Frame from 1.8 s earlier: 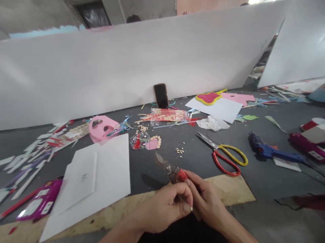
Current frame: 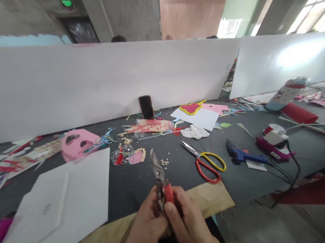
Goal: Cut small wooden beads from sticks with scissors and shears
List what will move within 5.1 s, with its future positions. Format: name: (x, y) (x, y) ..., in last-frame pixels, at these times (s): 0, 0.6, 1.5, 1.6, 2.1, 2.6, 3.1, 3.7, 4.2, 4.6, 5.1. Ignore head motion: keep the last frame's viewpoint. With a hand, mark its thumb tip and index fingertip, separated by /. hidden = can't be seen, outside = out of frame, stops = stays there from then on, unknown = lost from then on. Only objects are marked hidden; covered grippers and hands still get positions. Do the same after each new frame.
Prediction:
red-handled pruning shears: (162, 184) (160, 182) (202, 174) (226, 156) hidden hidden hidden hidden hidden hidden hidden
scissors with red and yellow handles: (203, 160) (203, 160) (203, 160) (203, 160) (203, 160) (203, 160) (203, 160) (200, 157) (203, 164) (184, 194) (181, 198)
right hand: (168, 203)/(161, 192) (165, 196)/(159, 193) (218, 191)/(207, 187) (240, 171)/(226, 165) unknown

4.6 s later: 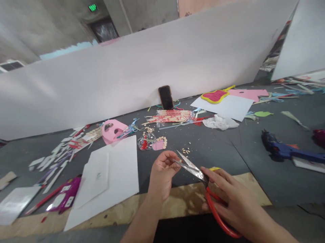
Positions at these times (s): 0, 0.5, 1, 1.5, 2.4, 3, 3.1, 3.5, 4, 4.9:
scissors with red and yellow handles: (208, 184) (205, 187) (206, 188) (232, 172) (235, 172) (223, 176) (218, 178) (206, 186) stops
left hand: (182, 162)/(176, 157) (184, 167)/(171, 151) (183, 167)/(166, 145) (180, 158)/(183, 152) (186, 144)/(189, 144) (185, 147)/(186, 148) (181, 150)/(182, 151) (175, 157)/(177, 160) (175, 161)/(177, 165) (178, 167)/(179, 169)
right hand: (207, 197)/(199, 170) (204, 196)/(195, 172) (206, 194)/(195, 173) (224, 174)/(223, 159) (227, 176)/(226, 161) (216, 178)/(215, 163) (211, 184)/(209, 165) (202, 191)/(197, 171) (203, 188)/(196, 169) (203, 188)/(196, 171)

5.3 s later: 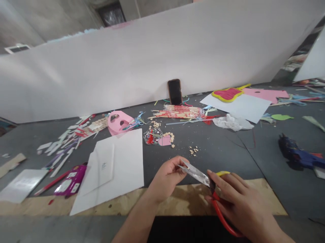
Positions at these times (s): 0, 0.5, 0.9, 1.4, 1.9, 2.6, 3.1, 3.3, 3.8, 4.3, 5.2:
scissors with red and yellow handles: (215, 188) (215, 188) (249, 175) (252, 174) (255, 174) (253, 174) (238, 180) (232, 183) (215, 190) (213, 190) (234, 167)
left hand: (189, 168)/(190, 169) (188, 167)/(189, 170) (184, 156)/(185, 159) (186, 149)/(192, 150) (190, 146)/(198, 149) (189, 148)/(190, 150) (191, 149)/(191, 151) (190, 153)/(187, 155) (187, 161)/(176, 148) (188, 165)/(176, 149) (184, 161)/(186, 151)
right hand: (211, 192)/(208, 171) (213, 190)/(207, 172) (239, 176)/(235, 163) stops

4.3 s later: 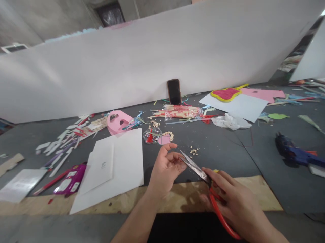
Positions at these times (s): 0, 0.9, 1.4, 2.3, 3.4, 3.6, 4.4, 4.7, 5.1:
scissors with red and yellow handles: (211, 186) (232, 164) (228, 153) stops
blue hot glue gun: (299, 154) (299, 154) (299, 154) hidden (246, 147) (240, 150) (196, 164) (195, 165) (210, 162)
left hand: (187, 162)/(176, 148) (184, 160)/(186, 150) (183, 153)/(188, 147) (165, 183)/(166, 174) (164, 183)/(166, 175) (164, 183)/(166, 175) (195, 177)/(185, 166) (194, 176)/(180, 171) (194, 184)/(183, 160)
right hand: (203, 191)/(202, 169) (229, 168)/(230, 153) (228, 159)/(227, 152) unknown

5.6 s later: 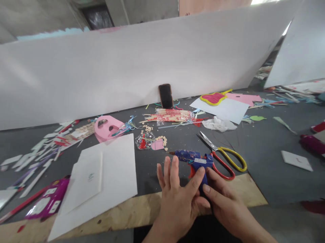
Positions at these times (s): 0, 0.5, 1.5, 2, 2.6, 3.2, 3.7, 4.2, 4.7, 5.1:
blue hot glue gun: (198, 163) (210, 161) (233, 155) (232, 160) (227, 162) (226, 162) (226, 162) (218, 167) (215, 173) (214, 183)
left hand: (206, 201)/(203, 168) (202, 198)/(199, 169) (182, 181)/(182, 165) (181, 156)/(185, 157) (182, 155)/(183, 158) (189, 152)/(189, 155) (191, 156)/(191, 159) (201, 185)/(208, 190) (184, 174)/(185, 177) (173, 168)/(171, 170)

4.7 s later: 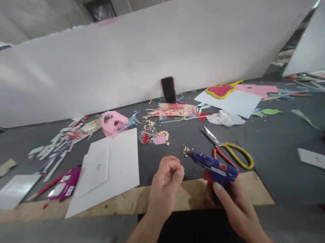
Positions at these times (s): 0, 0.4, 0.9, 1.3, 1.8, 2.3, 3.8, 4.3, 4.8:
blue hot glue gun: (216, 169) (213, 180) (211, 178) (211, 178) (212, 178) (213, 177) (214, 177) (213, 176) hidden
left hand: (182, 169)/(183, 172) (172, 163)/(170, 165) (170, 163)/(170, 164) (171, 164)/(170, 165) (172, 164)/(171, 165) (172, 165)/(172, 165) (173, 162)/(172, 162) stops
right hand: (216, 182)/(210, 173) (216, 192)/(205, 180) (211, 190)/(202, 185) (211, 192)/(202, 188) (211, 191)/(203, 189) (211, 190)/(205, 191) (219, 185)/(209, 176) (218, 186)/(208, 173) unknown

